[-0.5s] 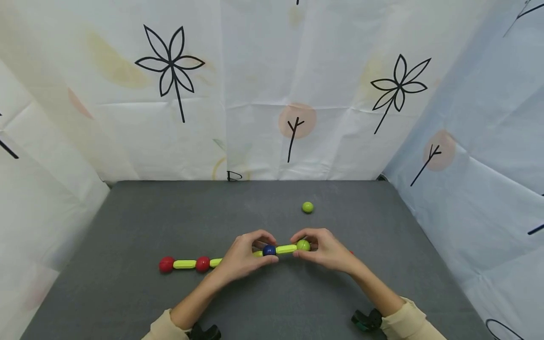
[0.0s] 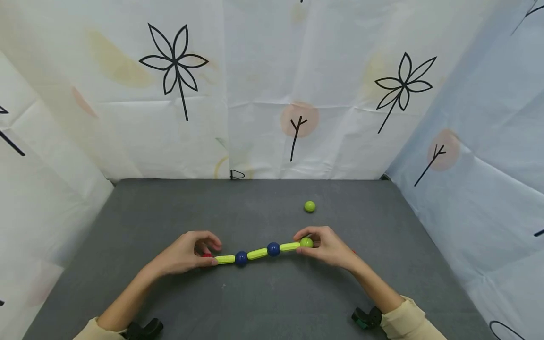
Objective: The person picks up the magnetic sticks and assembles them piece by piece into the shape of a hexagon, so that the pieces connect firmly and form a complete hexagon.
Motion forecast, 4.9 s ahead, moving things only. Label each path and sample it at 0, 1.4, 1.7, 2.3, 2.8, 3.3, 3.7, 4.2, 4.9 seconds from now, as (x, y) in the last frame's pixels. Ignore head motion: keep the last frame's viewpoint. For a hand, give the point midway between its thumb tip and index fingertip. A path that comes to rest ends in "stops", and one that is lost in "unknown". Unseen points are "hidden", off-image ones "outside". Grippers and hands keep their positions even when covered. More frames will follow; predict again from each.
green magnetic ball: (307, 244) (307, 242) (305, 243) (301, 239) (300, 234) (299, 233) stops
left hand: (218, 257) (226, 260) (235, 255) (241, 256) (255, 239) (288, 236) (294, 235) stops
right hand: (295, 248) (296, 245) (293, 246) (290, 241) (292, 236) (297, 234) (300, 233) (319, 232) (347, 249)

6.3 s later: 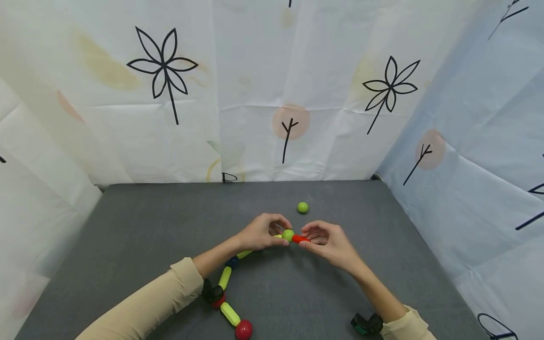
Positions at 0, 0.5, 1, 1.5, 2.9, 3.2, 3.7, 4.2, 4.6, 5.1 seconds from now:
green magnetic ball: (288, 235) (287, 236) (288, 237) (289, 238) (287, 238) (287, 238) (286, 238) (286, 241) (285, 243) (284, 245)
green magnetic ball: (303, 207) (303, 207) (303, 207) (303, 207) (319, 229) (315, 245) (312, 246) (308, 248) (306, 253) (305, 254)
red magnetic stick: (300, 239) (300, 238) (301, 242) (302, 243) (301, 242) (300, 242) (299, 242) (296, 246) (294, 249) (292, 250)
left hand: (289, 239) (296, 241) (297, 243) (297, 244) (296, 244) (296, 243) (295, 243) (303, 251) (304, 254) (302, 257)
right hand: (300, 240) (300, 239) (304, 233) (308, 202) (318, 233) (313, 248) (310, 249) (309, 248) (312, 249) (335, 251)

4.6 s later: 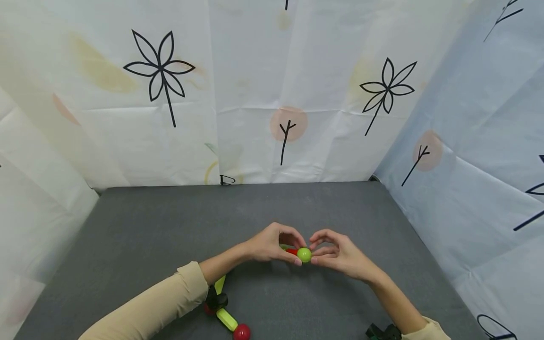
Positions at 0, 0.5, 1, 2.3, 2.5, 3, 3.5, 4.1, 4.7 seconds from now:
chain of yellow magnetic sticks with red and blue balls: (224, 271) (224, 271) (224, 271) (224, 271) (223, 272) (222, 271) (221, 269) (222, 263) (224, 256)
green magnetic ball: (283, 246) (282, 248) (282, 248) (281, 248) (282, 249) (280, 245) (278, 240) (276, 236) (270, 229)
green magnetic ball: (304, 255) (303, 256) (304, 258) (303, 257) (303, 256) (305, 258) (300, 259) (298, 255) (288, 251)
red magnetic stick: (292, 251) (291, 252) (291, 253) (291, 252) (291, 253) (292, 252) (288, 248) (286, 245) (279, 239)
red magnetic stick: (338, 263) (338, 263) (339, 263) (313, 267) (310, 273) (311, 277) (306, 278) (302, 274) (285, 270)
left hand: (302, 256) (301, 259) (301, 260) (301, 259) (301, 259) (297, 256) (260, 276) (234, 311) (255, 301)
right hand: (310, 251) (333, 253) (337, 262) (310, 267) (311, 260) (305, 258) (300, 262) (297, 258) (283, 254)

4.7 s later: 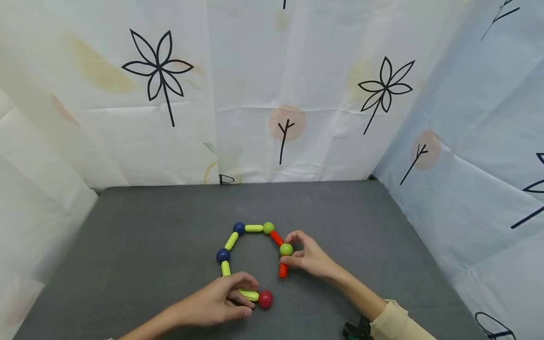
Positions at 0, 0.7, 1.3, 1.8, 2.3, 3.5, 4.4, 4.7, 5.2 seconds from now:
chain of yellow magnetic sticks with red and blue balls: (223, 255) (227, 248) (229, 246) (228, 247) (227, 249) (231, 246) stops
green magnetic ball: (269, 228) (268, 226) (269, 225) (271, 222) (272, 222) (276, 223) (277, 222) stops
green magnetic ball: (286, 249) (282, 250) (283, 249) (290, 243) (290, 244) (297, 245) stops
red magnetic stick: (277, 238) (275, 237) (276, 238) (280, 233) (282, 235) (286, 232) stops
red magnetic stick: (283, 268) (277, 268) (278, 266) (283, 257) (284, 257) (289, 256) stops
left hand: (253, 300) (251, 264) (239, 230) (238, 232) (240, 226) (242, 246) (245, 236) (246, 222) (246, 224)
right hand: (282, 253) (279, 249) (274, 240) (281, 235) (270, 225) (285, 231) (283, 231) (278, 225) (277, 222)

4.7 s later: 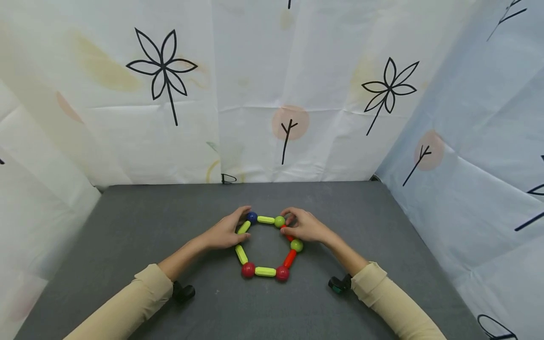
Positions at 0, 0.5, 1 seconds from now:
left hand: (248, 221) (248, 224) (240, 232)

